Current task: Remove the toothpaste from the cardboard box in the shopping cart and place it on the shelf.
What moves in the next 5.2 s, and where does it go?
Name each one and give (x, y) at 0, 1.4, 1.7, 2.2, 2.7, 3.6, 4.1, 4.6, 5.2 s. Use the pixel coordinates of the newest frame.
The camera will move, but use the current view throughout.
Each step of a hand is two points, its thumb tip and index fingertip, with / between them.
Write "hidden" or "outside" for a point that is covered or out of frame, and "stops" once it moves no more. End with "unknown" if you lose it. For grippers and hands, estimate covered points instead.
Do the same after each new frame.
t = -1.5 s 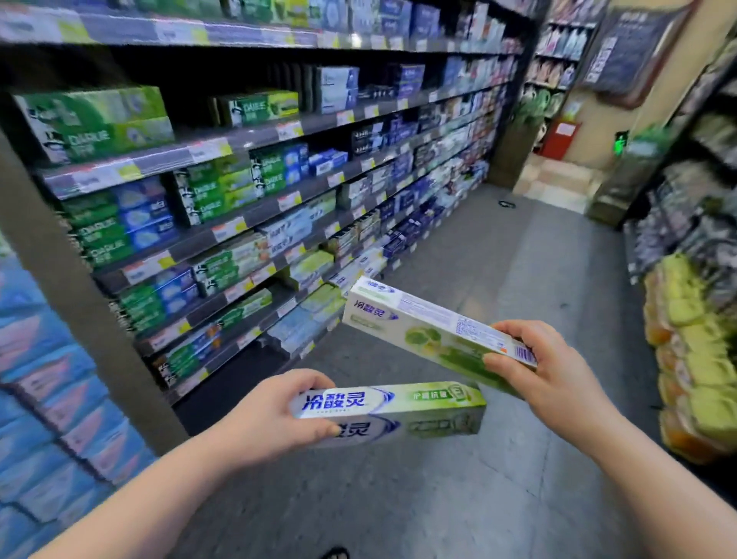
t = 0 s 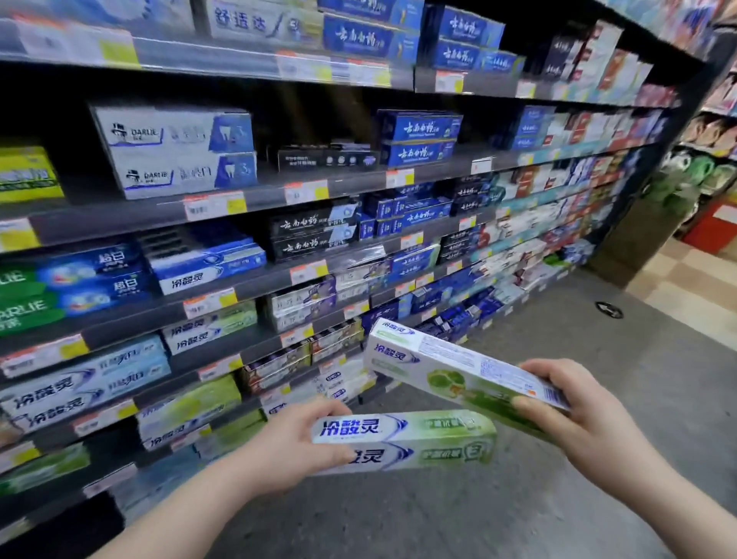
white and green toothpaste box: (463, 378) (220, 341) (217, 341) (215, 338) (224, 339) stops
white and green toothpaste box: (401, 441) (234, 380) (225, 383) (227, 375) (226, 328) (224, 325) stops
left hand: (356, 447)/(356, 424) (223, 412)/(215, 396) (217, 403)/(208, 394) (217, 407)/(206, 392) (204, 344)/(196, 329) (206, 354)/(186, 332) (205, 353)/(180, 335) (209, 358)/(189, 339) (211, 422)/(177, 414)
right hand: (511, 407)/(513, 380) (240, 334)/(236, 320) (239, 332)/(235, 316) (250, 321)/(245, 315) (281, 339)/(270, 330) (253, 338)/(248, 318) (252, 339)/(245, 326) (257, 343)/(249, 327) (250, 388)/(231, 369)

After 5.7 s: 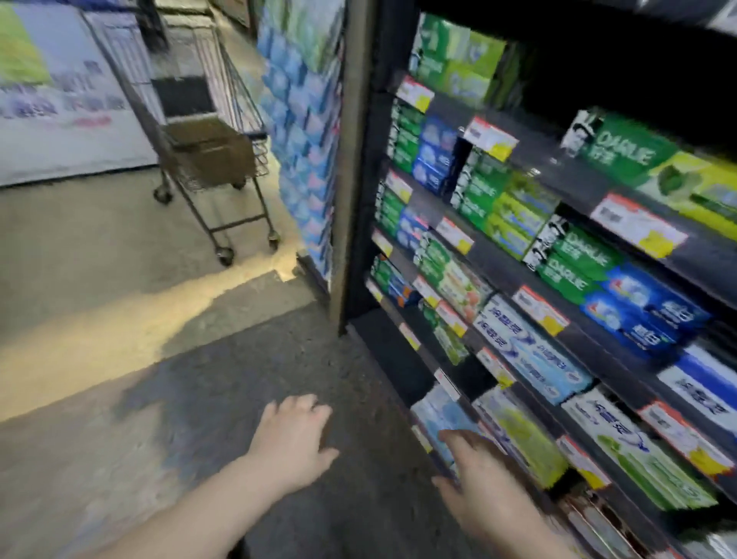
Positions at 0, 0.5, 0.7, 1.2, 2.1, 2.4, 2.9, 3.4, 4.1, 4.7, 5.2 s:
white and green toothpaste box: hidden hidden hidden hidden (212, 159) (212, 159) (212, 159) (212, 159) (207, 153) (218, 140) (210, 117)
white and green toothpaste box: hidden hidden hidden hidden (219, 157) (219, 157) (219, 157) (219, 157) (219, 157) (215, 159) (196, 130)
left hand: (342, 442)/(333, 402) (109, 293)/(109, 273) (99, 251)/(99, 239) (93, 139)/(86, 133) (127, 81)/(134, 78) (156, 82)/(164, 80) (192, 116)/(203, 116) (197, 139)/(212, 138) (205, 142)/(216, 141) (207, 155)/(219, 154) (192, 125)/(205, 126)
right hand: (428, 465)/(427, 418) (205, 287)/(220, 262) (184, 238)/(195, 219) (178, 132)/(178, 121) (169, 92)/(178, 89) (188, 99)/(193, 100) (202, 138)/(208, 138) (209, 156)/(217, 156) (207, 155)/(217, 155) (213, 143)/(224, 142) (206, 119)/(219, 118)

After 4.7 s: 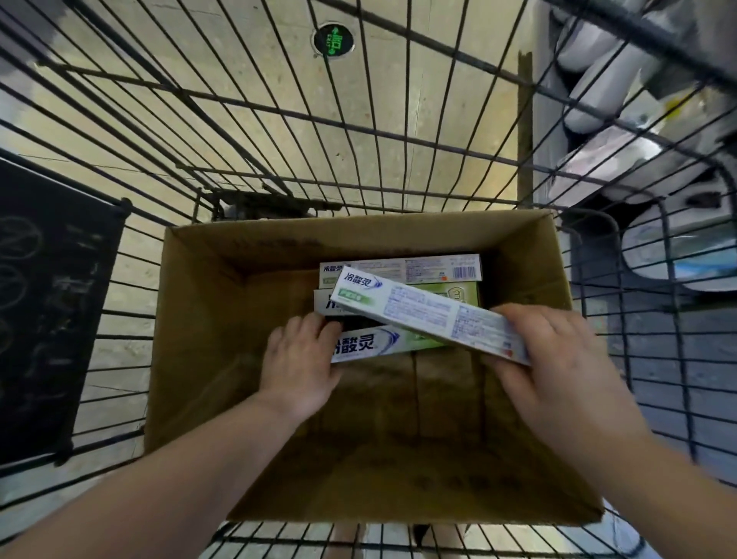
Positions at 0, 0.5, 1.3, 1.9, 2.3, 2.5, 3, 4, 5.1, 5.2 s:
white and green toothpaste box: (431, 315) (490, 320) hidden hidden hidden hidden hidden hidden outside outside
white and green toothpaste box: (386, 341) (421, 406) hidden hidden hidden hidden hidden hidden outside outside
left hand: (349, 357)/(343, 312) (351, 406)/(361, 340) unknown
right hand: (490, 357)/(490, 307) (577, 376)/(582, 289) unknown

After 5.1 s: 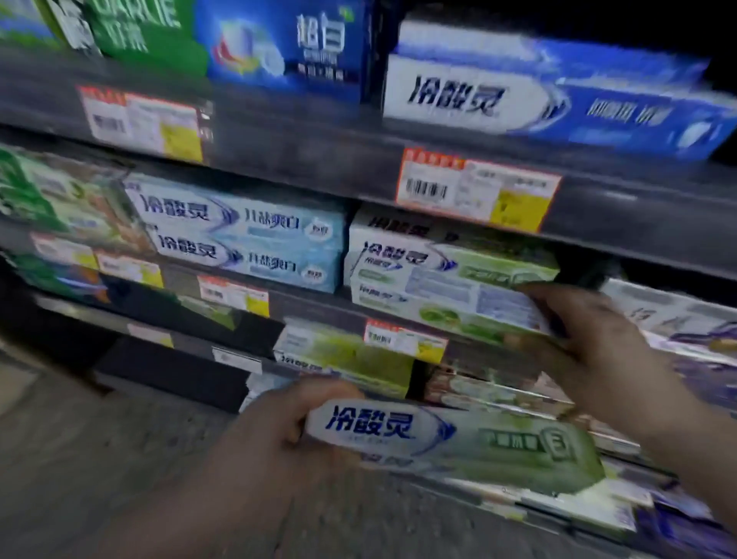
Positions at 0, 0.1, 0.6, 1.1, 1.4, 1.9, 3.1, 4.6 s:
white and green toothpaste box: (449, 302) (438, 304) (418, 301) (419, 299) (420, 303) (432, 319) (432, 319) (438, 288)
white and green toothpaste box: (453, 443) (429, 433) (405, 412) (405, 418) (396, 412) (446, 285) (442, 284) (451, 254)
left hand: (368, 482)/(396, 421) (354, 451)/(375, 402) (350, 423)/(358, 379) (335, 436)/(351, 392) (345, 438)/(350, 383) (377, 284)/(389, 241) (364, 305)/(385, 263) (374, 309)/(359, 251)
right hand: (508, 336)/(503, 297) (490, 331)/(491, 292) (470, 322)/(481, 284) (479, 320)/(492, 284) (484, 324)/(495, 284) (610, 438)/(592, 403) (501, 361)/(534, 298) (471, 344)/(515, 286)

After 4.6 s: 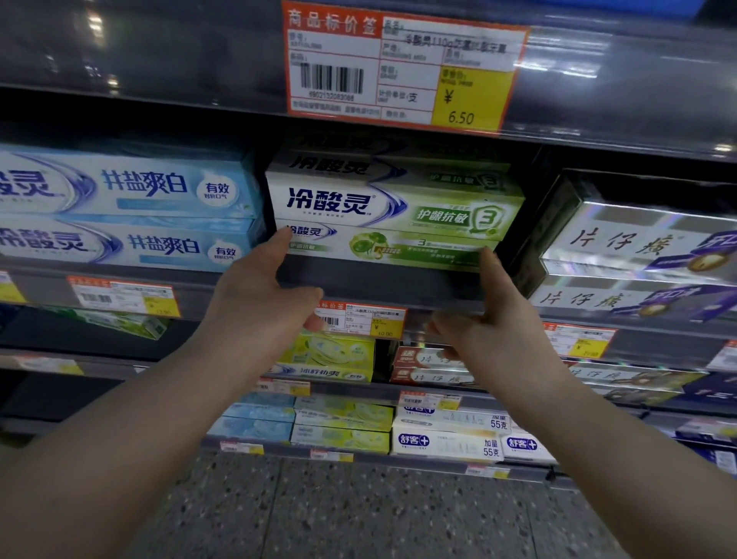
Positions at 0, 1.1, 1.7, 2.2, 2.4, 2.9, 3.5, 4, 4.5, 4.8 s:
white and green toothpaste box: (383, 246) (398, 244) stops

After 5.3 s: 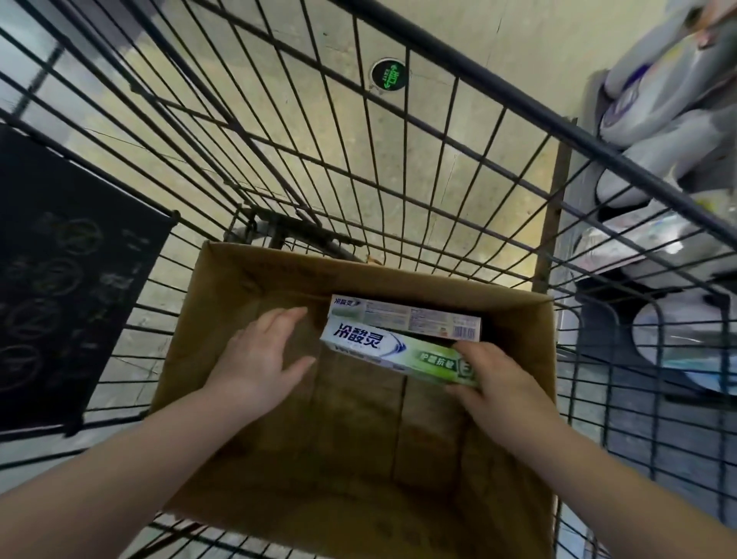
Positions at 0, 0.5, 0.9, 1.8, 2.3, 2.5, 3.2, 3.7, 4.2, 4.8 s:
white and green toothpaste box: (400, 352) (499, 347) (516, 361) hidden hidden hidden hidden hidden hidden outside
white and green toothpaste box: (404, 319) (389, 327) (379, 351) hidden hidden hidden hidden hidden hidden hidden
left hand: (319, 350)/(307, 296) (365, 348)/(355, 293) (341, 365)/(344, 325) unknown
right hand: (445, 376)/(445, 329) (536, 421)/(551, 371) (556, 441)/(582, 394) unknown

